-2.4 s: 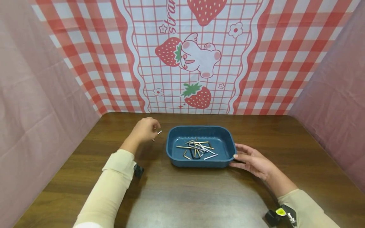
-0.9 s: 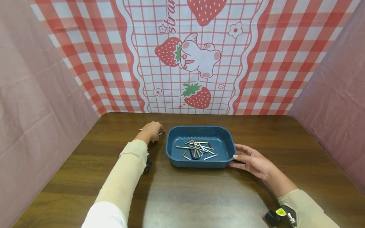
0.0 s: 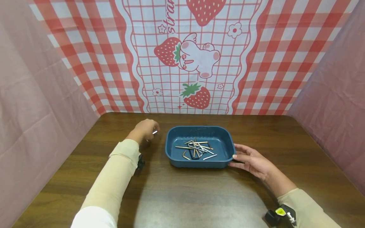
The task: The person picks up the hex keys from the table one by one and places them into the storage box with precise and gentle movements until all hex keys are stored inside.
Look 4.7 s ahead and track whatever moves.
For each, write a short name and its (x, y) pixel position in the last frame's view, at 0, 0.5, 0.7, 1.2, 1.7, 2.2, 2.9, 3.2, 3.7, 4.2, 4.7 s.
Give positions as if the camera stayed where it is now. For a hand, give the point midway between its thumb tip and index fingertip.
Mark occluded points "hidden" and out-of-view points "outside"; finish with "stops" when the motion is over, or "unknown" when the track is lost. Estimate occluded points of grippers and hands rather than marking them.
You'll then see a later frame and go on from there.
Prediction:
silver hex key: (155, 132) (154, 131) (155, 131) (161, 127) (167, 127) (177, 126) (197, 131) (205, 137) (210, 143) (209, 147) (210, 150)
left hand: (159, 134) (158, 131) (159, 131) (164, 128) (172, 127) (181, 127) (199, 130) (207, 137) (212, 141) (212, 146) (214, 145)

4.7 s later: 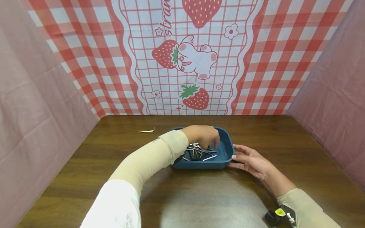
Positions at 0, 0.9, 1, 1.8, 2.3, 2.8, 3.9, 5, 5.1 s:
left hand: (213, 146) (211, 142) (210, 141) (192, 136) (177, 134) (166, 131) (157, 129) (156, 131) (156, 132)

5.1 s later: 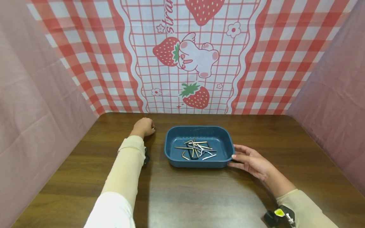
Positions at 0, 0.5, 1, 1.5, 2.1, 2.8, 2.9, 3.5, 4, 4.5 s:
pale gold hex key: (152, 129) (151, 130) (149, 128) (149, 128) (151, 127) (160, 124) (161, 124) (174, 124) (188, 127) (199, 137)
left hand: (155, 130) (152, 130) (150, 131) (149, 129) (155, 127) (162, 124) (163, 124) (174, 124) (187, 126) (197, 135)

